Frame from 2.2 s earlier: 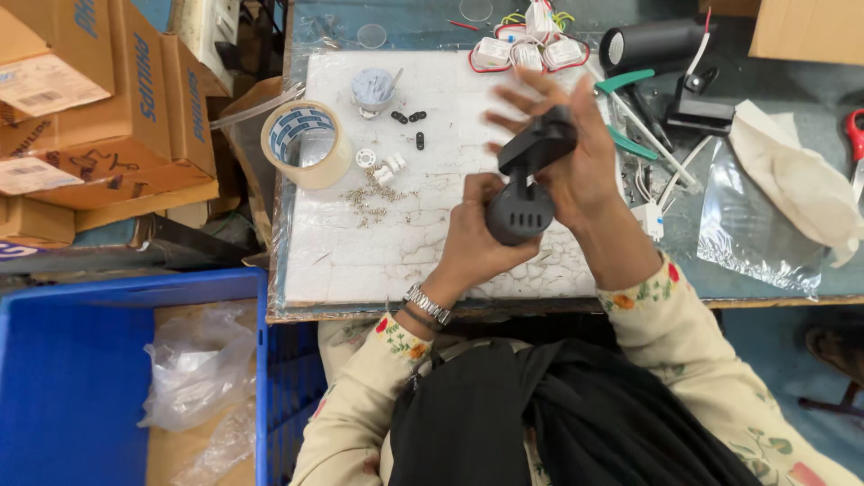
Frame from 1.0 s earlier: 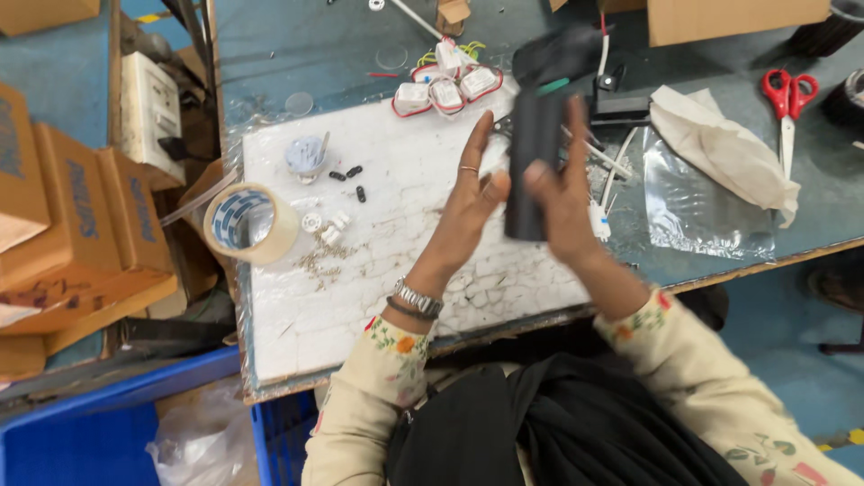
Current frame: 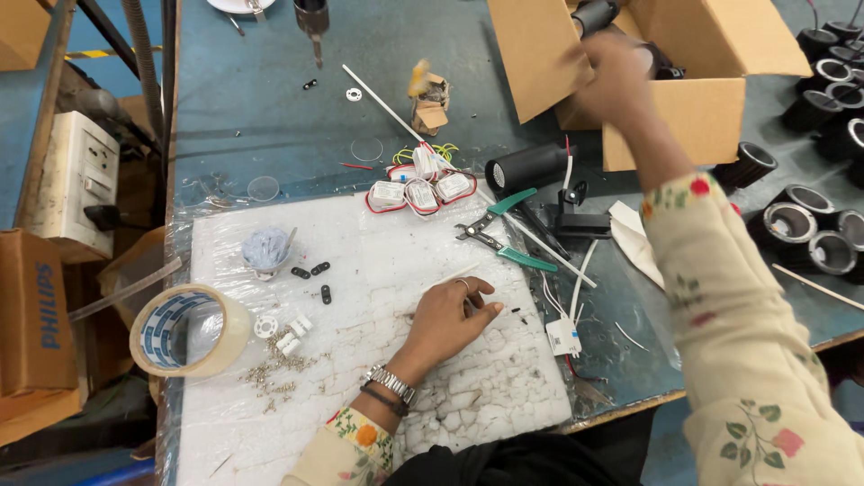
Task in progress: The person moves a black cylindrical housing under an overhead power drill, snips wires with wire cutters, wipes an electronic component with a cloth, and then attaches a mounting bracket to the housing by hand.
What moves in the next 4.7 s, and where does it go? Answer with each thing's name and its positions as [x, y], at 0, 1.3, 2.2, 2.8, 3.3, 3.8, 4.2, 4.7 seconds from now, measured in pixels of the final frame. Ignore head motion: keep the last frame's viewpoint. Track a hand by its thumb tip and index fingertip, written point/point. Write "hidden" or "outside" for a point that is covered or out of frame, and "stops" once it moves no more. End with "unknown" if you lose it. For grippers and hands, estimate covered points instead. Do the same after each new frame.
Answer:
black cylindrical housing with wires: [527, 167] [426, 287] [418, 306] stops
black mounting bracket with cable: [583, 221] [583, 221] [495, 315] [362, 415] [334, 430] [321, 447] [325, 449] [330, 456]
white LED driver with wires: [563, 336] [563, 336] [563, 336] [563, 336] [569, 336] [580, 329] [482, 323] [482, 329]
left hand: [499, 308]/[487, 295] [446, 268]/[422, 236] [462, 305]/[450, 266] [392, 421]/[384, 400] [412, 433]/[400, 419] [400, 432]/[412, 402] [438, 428]/[432, 414] [438, 427]/[438, 417]
right hand: [588, 81]/[572, 63] [441, 289]/[430, 246] [487, 348]/[490, 311] [516, 428]/[510, 426] [565, 351]/[588, 329] [595, 352]/[590, 310] [483, 349]/[491, 310] [467, 422]/[462, 397]

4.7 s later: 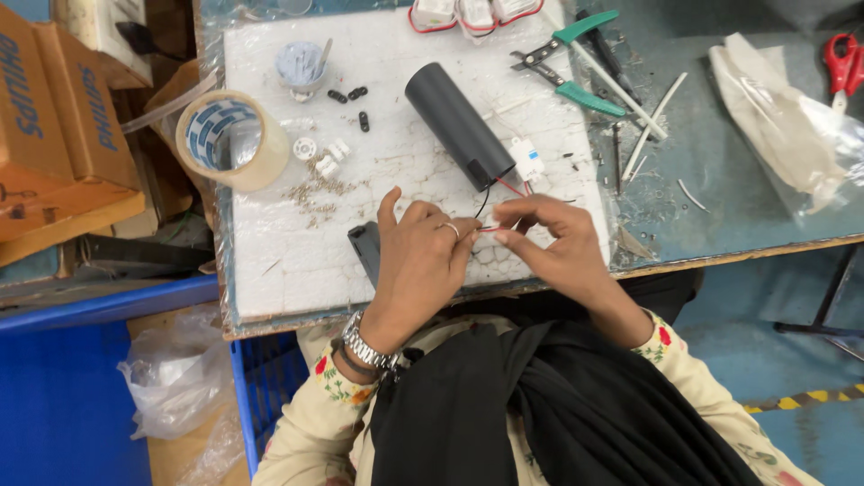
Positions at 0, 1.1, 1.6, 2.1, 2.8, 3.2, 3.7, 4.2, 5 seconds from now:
black mounting bracket with cable: [369, 252] [402, 242] [393, 243] [386, 245] [361, 254] [368, 253] [386, 251] [389, 252] [393, 254]
green-handled wire cutters: [559, 63] [559, 63] [559, 63] [559, 63] [556, 44] [590, 224] [529, 292] [531, 292] [541, 286]
left hand: [472, 235]/[473, 228] [501, 248]/[499, 245] [493, 249]/[488, 248] [487, 237]/[480, 242] [460, 227]/[459, 227] [469, 238]/[469, 240] [491, 257]/[491, 252] stops
right hand: [501, 236]/[499, 213] [520, 245]/[513, 209] [514, 246]/[515, 226] [634, 111]/[642, 83] [583, 88]/[561, 4] [614, 288]/[566, 208] [540, 350]/[517, 274] [542, 353]/[518, 278] [544, 344]/[521, 280]

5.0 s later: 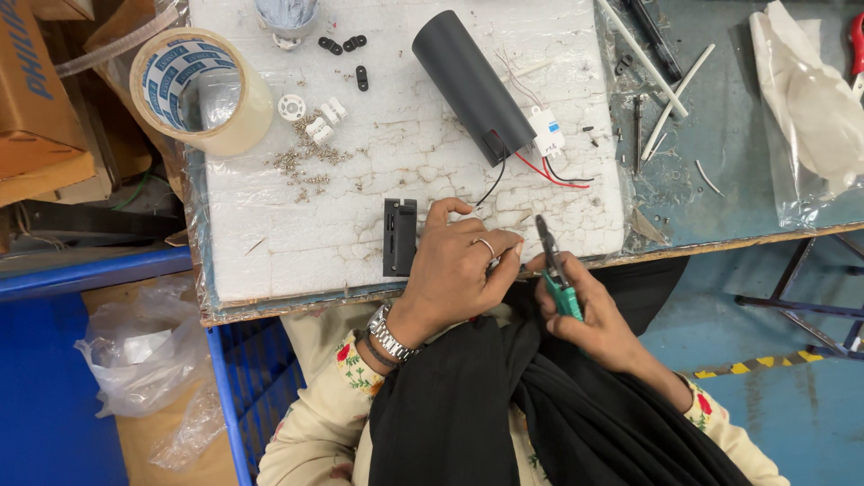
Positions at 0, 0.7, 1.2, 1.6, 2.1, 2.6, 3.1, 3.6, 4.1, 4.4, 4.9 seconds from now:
black mounting bracket with cable: [401, 238] [402, 236] [401, 235] [402, 233] [403, 233] [403, 233] [368, 236] [387, 225] stops
green-handled wire cutters: [556, 273] [543, 280] [542, 280] [543, 279] [542, 279] [666, 236] [706, 92] [721, 107] stops
small white wire connector: [333, 111] [333, 111] [333, 111] [333, 111] [333, 111] [333, 111] [333, 111] [337, 94] [469, 161] [542, 197] [523, 221]
left hand: [517, 247]/[516, 244] [510, 235]/[507, 233] [508, 240]/[509, 232] [512, 247]/[511, 242] [511, 250]/[511, 245] [505, 251]/[506, 245] [480, 225]/[477, 220] [492, 248]/[478, 242] [487, 237]/[485, 229] stops
right hand: [554, 332]/[530, 262] [562, 342]/[517, 265] [561, 341]/[515, 264] [559, 339]/[520, 262] [554, 335]/[521, 265] [644, 296]/[635, 195] [655, 115]/[714, 60] [350, 98]/[328, 84] [395, 113]/[371, 94] [537, 204]/[532, 177] [522, 232]/[519, 207]

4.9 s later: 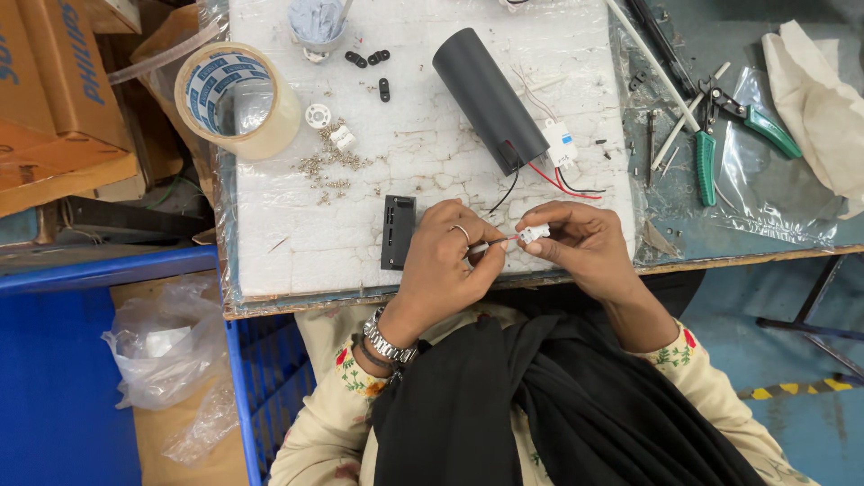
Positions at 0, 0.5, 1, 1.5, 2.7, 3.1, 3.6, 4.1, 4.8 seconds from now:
small white wire connector: [533, 235] [526, 232] [527, 237] [524, 237] [529, 243] [525, 248] [533, 255] [529, 247] [504, 250]
left hand: [501, 245]/[496, 243] [503, 249]/[498, 245] [496, 248]/[494, 246] [501, 249]/[497, 249] [504, 256]/[495, 254] [509, 259]/[502, 249] [509, 261]/[502, 258] [476, 255]/[492, 224] [512, 259]/[489, 236]
right hand: [532, 245]/[528, 221] [521, 243]/[537, 210] [527, 244]/[526, 228] [523, 246]/[521, 223] [526, 249]/[536, 232] [525, 250]/[516, 233] [618, 183]/[617, 168] [656, 148]/[658, 135] [541, 169]/[552, 103]

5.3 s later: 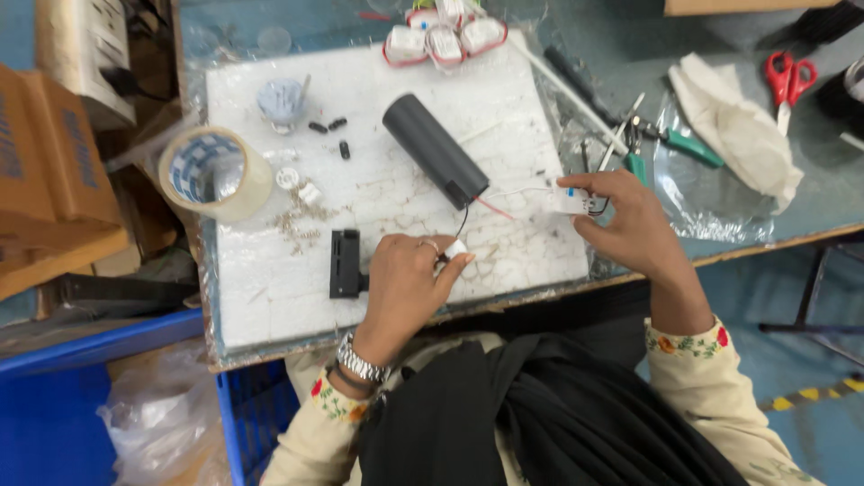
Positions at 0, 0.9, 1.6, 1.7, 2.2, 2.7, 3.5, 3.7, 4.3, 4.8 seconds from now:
black mounting bracket with cable: [347, 263] [371, 248] stops
white LED driver with wires: [572, 200] [579, 170] [543, 270] [509, 250] [505, 255] [507, 268] [484, 320] [483, 316] [516, 294] [520, 288]
small white wire connector: [455, 250] hidden hidden hidden hidden hidden [481, 244] stops
left hand: [471, 255]/[454, 244] [515, 267]/[501, 229] [547, 298]/[555, 262] [533, 269]/[519, 235] [521, 265]/[497, 214] [519, 286]/[484, 211] [486, 265]/[497, 262] [482, 263]/[493, 258] [501, 285]/[489, 275] [489, 275]/[493, 263]
right hand: [577, 219]/[567, 180] [617, 157]/[633, 121] [596, 220]/[592, 197] [572, 218]/[563, 184] [514, 234]/[508, 219] [507, 238]/[500, 233] [510, 232]/[495, 228] [503, 253]/[488, 240] [496, 290]/[495, 292] [525, 267]/[525, 272]

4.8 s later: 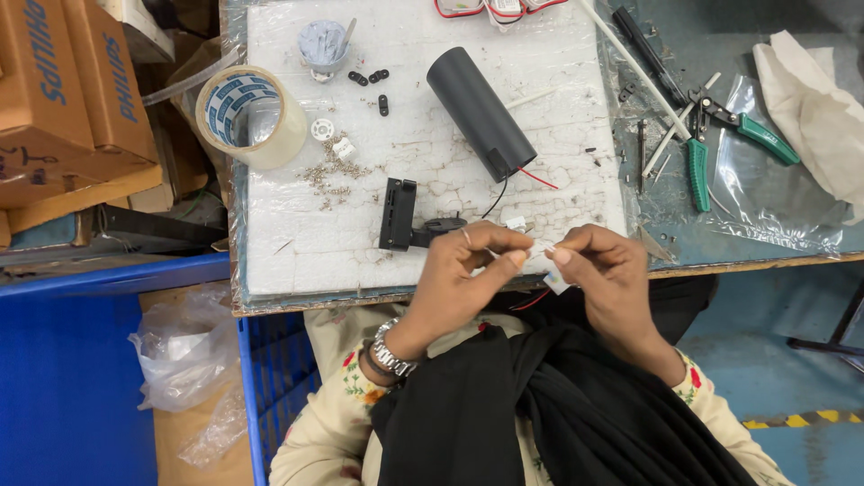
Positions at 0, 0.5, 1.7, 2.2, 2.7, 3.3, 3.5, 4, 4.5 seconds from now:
white LED driver with wires: [553, 274] [542, 277] [589, 240] [579, 237] [575, 238] [576, 237] [576, 239] [574, 224] hidden
small white wire connector: [514, 224] hidden [510, 214] [499, 200] stops
left hand: [521, 258]/[528, 245] [531, 245]/[536, 232] [496, 232]/[506, 213] [487, 219]/[497, 204] [484, 216]/[496, 203] [485, 218]/[496, 205] [487, 219]/[496, 206] [490, 218]/[495, 205] [496, 216]/[501, 204]
right hand: [560, 253]/[558, 257] [552, 244]/[548, 250] [562, 210]/[561, 202] [548, 196]/[540, 188] [557, 207]/[538, 196] [568, 198]/[539, 182] [551, 207]/[533, 187] [533, 212]/[530, 193] [540, 203]/[543, 201]

